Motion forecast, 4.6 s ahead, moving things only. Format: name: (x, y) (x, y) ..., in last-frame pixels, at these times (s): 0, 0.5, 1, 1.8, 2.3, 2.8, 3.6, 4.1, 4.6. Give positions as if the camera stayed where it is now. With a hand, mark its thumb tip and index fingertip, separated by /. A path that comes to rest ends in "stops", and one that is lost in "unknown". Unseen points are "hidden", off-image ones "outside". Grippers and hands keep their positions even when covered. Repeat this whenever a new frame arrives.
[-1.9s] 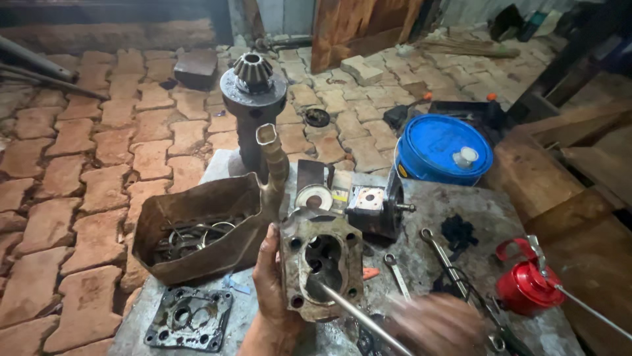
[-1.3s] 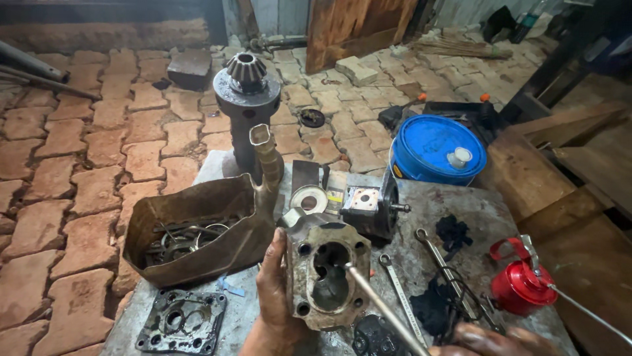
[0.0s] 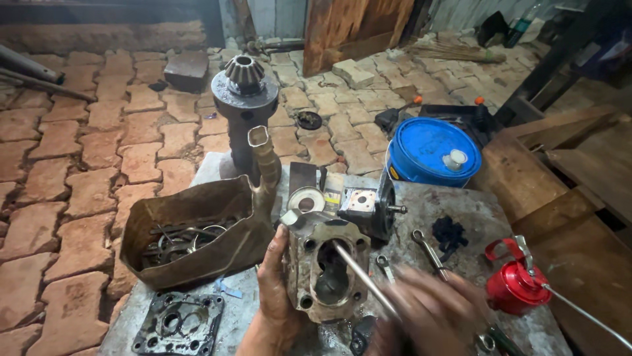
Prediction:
metal gear pump housing: (328, 269) (327, 268) (327, 267) (323, 266) (321, 256) (315, 254) (314, 254) (309, 257) (308, 256)
steel engine valve with long stem: (367, 282) (362, 267) (354, 271) (381, 303) (363, 267) (347, 277) (335, 292) (320, 292) (351, 303)
left hand: (279, 231)/(311, 220) (277, 229)/(309, 220) (277, 227)/(309, 222) (272, 231)/(301, 223) (274, 226)/(301, 211) (267, 223)/(299, 211) (266, 220)/(305, 216) (261, 226)/(299, 219) (259, 223)/(298, 215)
right hand: (388, 299)/(402, 290) (367, 278)/(375, 262) (368, 302)/(376, 281) (376, 299)/(382, 282) (374, 282)/(377, 262) (349, 283)/(362, 251) (340, 299)/(334, 277) (322, 306)/(319, 270) (345, 298)/(346, 280)

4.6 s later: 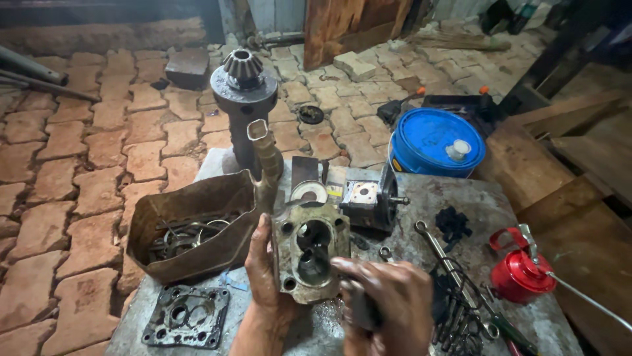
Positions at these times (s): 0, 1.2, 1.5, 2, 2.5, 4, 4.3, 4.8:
metal gear pump housing: (311, 250) (309, 247) (314, 239) (336, 234) (400, 234) (396, 245) (391, 245) (389, 249)
steel engine valve with long stem: (354, 295) (371, 279) (369, 286) (367, 295) (365, 302) hidden hidden hidden
left hand: (262, 218)/(300, 210) (259, 220)/(291, 209) (264, 222)/(292, 208) (293, 217)/(329, 211) (356, 262)/(355, 247) (385, 280)/(374, 258) (379, 274)/(370, 255) (381, 280)/(376, 259)
right hand: (347, 290)/(348, 272) (361, 270)/(368, 253) (375, 239)/(391, 215) (355, 271)/(391, 204) (464, 237)/(409, 219) (451, 243)/(408, 222) (450, 247)/(409, 226) (447, 246)/(408, 229)

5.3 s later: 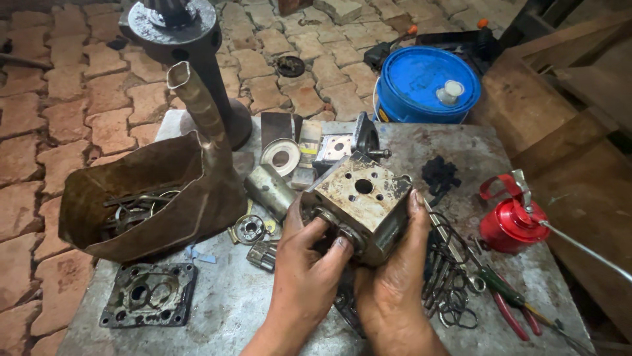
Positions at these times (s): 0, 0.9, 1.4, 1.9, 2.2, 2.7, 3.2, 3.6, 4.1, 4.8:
metal gear pump housing: (357, 207) (349, 210) (295, 195) (261, 212) (269, 229) (247, 256) (249, 310) (257, 311) (289, 306) (288, 301)
steel engine valve with long stem: hidden (330, 281) (372, 249) (387, 242) hidden hidden hidden hidden hidden hidden
black cleaning rag: (416, 261) (416, 261) (416, 261) (416, 261) (416, 261) (408, 258) (411, 252) (431, 239) (442, 231) (424, 289)
left hand: (345, 242)/(345, 222) (332, 242)/(336, 230) (278, 223)/(293, 221) (236, 233)/(251, 224) (234, 242)/(261, 231) (219, 270)/(249, 251) (166, 313)/(197, 288) (173, 330)/(207, 307) (245, 312)/(269, 292) (288, 315)/(273, 290)
right hand: (421, 202)/(384, 185) (412, 201)/(369, 187) (403, 186)/(380, 185) (397, 249)/(384, 218) (420, 241)/(412, 217) (401, 253)/(410, 221) (420, 255)/(429, 232) (452, 225)/(460, 225) (464, 213)/(461, 212) (431, 280)/(435, 258)

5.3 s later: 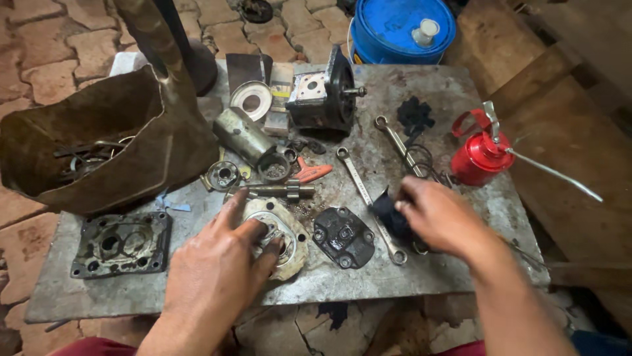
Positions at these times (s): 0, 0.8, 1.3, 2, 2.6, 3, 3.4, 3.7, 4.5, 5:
metal gear pump housing: (272, 240) (273, 236) (280, 236) (262, 238) (268, 236) (277, 227) (283, 223) (281, 229) (276, 233) (266, 238)
black cleaning rag: (392, 215) (285, 220) (298, 212) (256, 178) (262, 190) (272, 251) (257, 220) (287, 267) (279, 181) (264, 195)
left hand: (277, 247)/(258, 228) (285, 285)/(238, 189) (292, 279)/(246, 192) (280, 280)/(226, 187) (284, 276)/(221, 186) (280, 280)/(223, 182) (276, 262)/(227, 180) (287, 274)/(227, 180) (281, 278)/(234, 181) (282, 278)/(239, 178)
right hand: (401, 208)/(406, 193) (291, 217)/(293, 204) (312, 219)/(310, 203) (257, 213)/(242, 201) (278, 233)/(262, 203) (299, 292)/(275, 270) (272, 268)/(252, 237) (307, 283)/(288, 251) (288, 211)/(279, 194) (280, 235)/(265, 213)

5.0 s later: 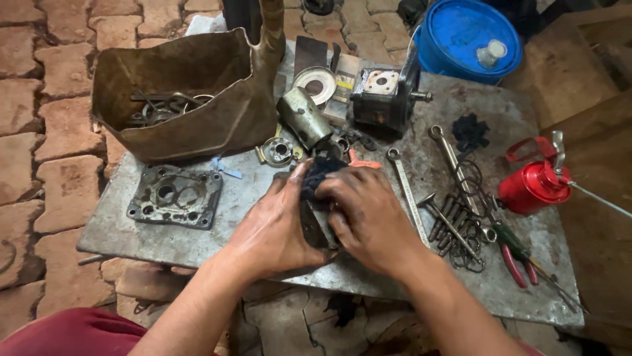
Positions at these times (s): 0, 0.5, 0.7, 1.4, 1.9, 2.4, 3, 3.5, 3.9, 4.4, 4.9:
metal gear pump housing: (318, 216) (329, 215) (334, 210) (338, 214) (339, 210) (338, 203) (336, 207) (329, 207) (331, 207) (336, 207) (331, 207)
black cleaning rag: (321, 175) (321, 188) (338, 174) (335, 181) (369, 209) (338, 200) (360, 202) (343, 187) (341, 191) (365, 180) (339, 186)
left hand: (326, 257)/(302, 153) (325, 257)/(305, 155) (325, 256)/(306, 154) (329, 259)/(311, 154) (333, 255)/(315, 163) (336, 251)/(317, 161) (330, 253)/(310, 159) stops
right hand: (332, 215)/(324, 191) (341, 194)/(324, 181) (357, 191)/(345, 169) (357, 198)/(341, 178) (380, 233)/(383, 215) (332, 240)/(341, 219) (380, 212)/(380, 196) (351, 228)/(342, 200) (361, 215)/(348, 199) (375, 193)/(365, 179) (354, 216)/(337, 199)

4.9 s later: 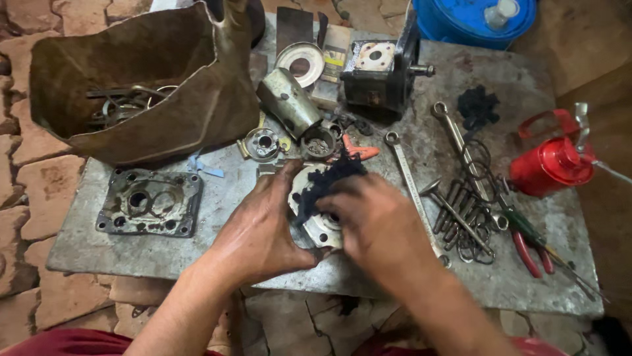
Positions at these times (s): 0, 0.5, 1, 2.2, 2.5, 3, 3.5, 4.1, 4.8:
metal gear pump housing: (320, 206) (325, 204) (322, 202) (325, 203) (326, 205) (328, 202) (327, 197) (328, 200) (333, 205)
black cleaning rag: (328, 183) (342, 195) (340, 200) (361, 196) (358, 205) (378, 215) (369, 213) (384, 220) hidden
left hand: (316, 254)/(293, 155) (316, 253)/(293, 153) (320, 252)/(293, 152) (319, 253)/(296, 152) (320, 253)/(299, 153) (319, 250)/(296, 151) (326, 247)/(300, 150) (319, 249)/(299, 150) (339, 250)/(293, 151)
right hand: (346, 216)/(327, 199) (366, 239)/(345, 222) (357, 241)/(333, 216) (366, 241)/(349, 223) (373, 244)/(369, 232) (408, 233)/(399, 219) (353, 270)/(346, 251) (411, 238)/(391, 222) (338, 246)/(361, 190)

